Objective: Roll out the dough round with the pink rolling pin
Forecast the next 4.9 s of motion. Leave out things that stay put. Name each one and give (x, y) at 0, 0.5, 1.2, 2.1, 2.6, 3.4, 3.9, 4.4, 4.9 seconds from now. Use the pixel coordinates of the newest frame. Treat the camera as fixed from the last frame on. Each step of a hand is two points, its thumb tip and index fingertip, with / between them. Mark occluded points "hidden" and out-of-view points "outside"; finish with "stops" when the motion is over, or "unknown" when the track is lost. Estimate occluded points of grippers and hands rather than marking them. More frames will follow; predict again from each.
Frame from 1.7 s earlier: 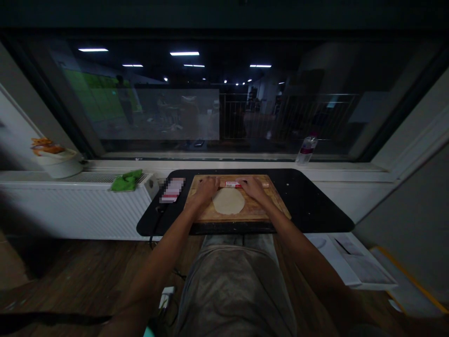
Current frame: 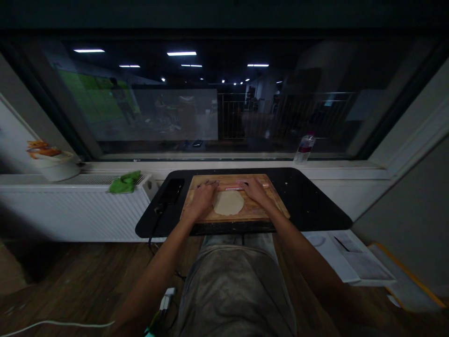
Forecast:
pink wooden rolling pin: (234, 187) (235, 190) (235, 188) (234, 192) (235, 187) (236, 187) (243, 179) stops
left hand: (211, 193)/(220, 182) (214, 192)/(219, 185) (215, 182)/(204, 172) (215, 188)/(217, 185) (216, 183)/(215, 183) (216, 179)/(216, 186) (221, 182)/(217, 170) (228, 192)/(229, 186) (227, 190)/(225, 190)
right hand: (238, 182)/(236, 183) (240, 188)/(236, 185) (239, 184)/(235, 184) (240, 193)/(234, 189) (241, 186)/(234, 186) (243, 186)/(244, 181) (249, 182)/(251, 177) stops

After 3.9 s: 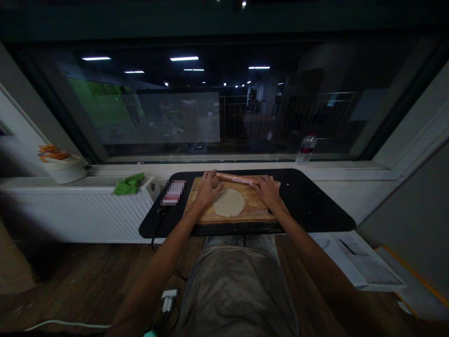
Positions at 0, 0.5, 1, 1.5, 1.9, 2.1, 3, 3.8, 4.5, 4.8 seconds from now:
pink wooden rolling pin: (244, 181) (245, 179) (244, 179) (243, 180) (242, 180) (241, 181) (233, 191) (232, 187) (232, 193) (231, 200)
left hand: (222, 183)/(219, 172) (229, 194)/(230, 188) (228, 192)/(227, 192) (221, 187)/(219, 189) (222, 187)/(222, 188) (219, 186)/(222, 187) (211, 184)/(212, 184) (216, 184)/(217, 184) (214, 192)/(217, 192) (214, 194)/(216, 195)
right hand: (251, 183)/(252, 179) (251, 183)/(251, 178) (250, 183)/(250, 178) (250, 183)/(250, 178) (249, 183)/(248, 178) (248, 183)/(248, 179) (246, 184)/(246, 187) (248, 182)/(244, 180) (249, 192)/(248, 192) (251, 200)/(249, 192)

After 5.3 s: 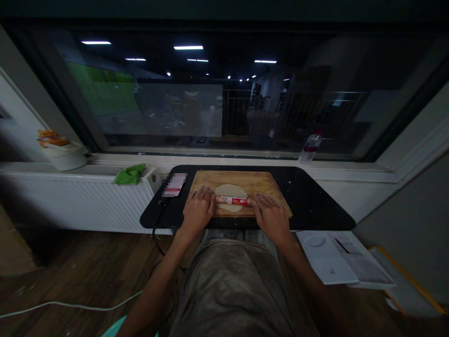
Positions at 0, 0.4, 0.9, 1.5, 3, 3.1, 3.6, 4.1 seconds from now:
right hand: (253, 202)/(251, 195) (249, 197)/(247, 190) (250, 194)/(248, 197) (249, 189)/(246, 191) (251, 195)/(247, 196) (250, 192)/(247, 194) (251, 197)/(247, 195) (250, 196)/(246, 195)

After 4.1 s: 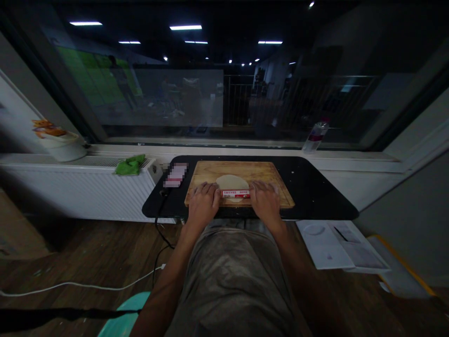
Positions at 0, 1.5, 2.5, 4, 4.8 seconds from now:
pink wooden rolling pin: (236, 194) (236, 191) (235, 191) (230, 184) (235, 167)
left hand: (217, 189)/(218, 186) (218, 187)/(221, 185) (224, 201)/(224, 189) (220, 202)/(219, 193) (227, 190)/(217, 180)
right hand: (253, 186)/(248, 185) (249, 181)/(247, 183) (245, 175)/(243, 179) (228, 170)/(227, 175) (246, 159)/(249, 166)

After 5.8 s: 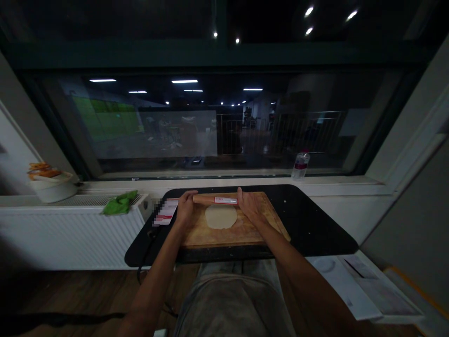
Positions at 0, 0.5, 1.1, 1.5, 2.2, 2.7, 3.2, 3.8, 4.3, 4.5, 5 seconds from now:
pink wooden rolling pin: (226, 200) (222, 209) (222, 207) (223, 214) (224, 214) (224, 223) (223, 224) (223, 219) (223, 213) (222, 211) (223, 217)
left hand: (194, 196)/(198, 192) (204, 200)/(208, 197) (209, 198)/(208, 204) (209, 206)/(208, 212) (209, 205)/(205, 209) (207, 215)/(204, 220) (206, 213)/(202, 219) (206, 209)/(204, 212) (206, 199)/(203, 202) (205, 197)/(203, 199) (207, 207)/(206, 205)
right hand: (236, 191)/(240, 199) (232, 195)/(233, 200) (237, 197)/(236, 200) (236, 206)/(236, 207) (236, 204)/(237, 208) (234, 210)/(238, 215) (233, 210)/(238, 214) (232, 205)/(236, 208) (231, 197)/(234, 201) (233, 194)/(234, 198) (232, 203)/(233, 197)

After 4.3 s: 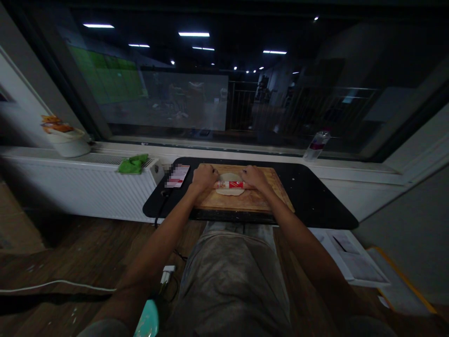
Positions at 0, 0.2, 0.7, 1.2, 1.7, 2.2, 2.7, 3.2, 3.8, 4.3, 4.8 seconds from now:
pink wooden rolling pin: (230, 184) (230, 182) (230, 188) (231, 195) (231, 193) (231, 190) stops
left hand: (215, 170)/(212, 173) (215, 168)/(212, 170) (216, 177)/(215, 175) (217, 185)/(217, 183) (218, 184)/(218, 180) (220, 180)/(219, 177) (230, 196)/(225, 181) (227, 195)/(223, 183) stops
right hand: (240, 170)/(242, 175) (242, 168)/(243, 172) (240, 176)/(241, 171) (244, 183)/(243, 177) (244, 181)/(243, 180) (239, 176)/(240, 175) (235, 193)/(232, 180) (236, 196)/(231, 183) (235, 196)/(232, 184) stops

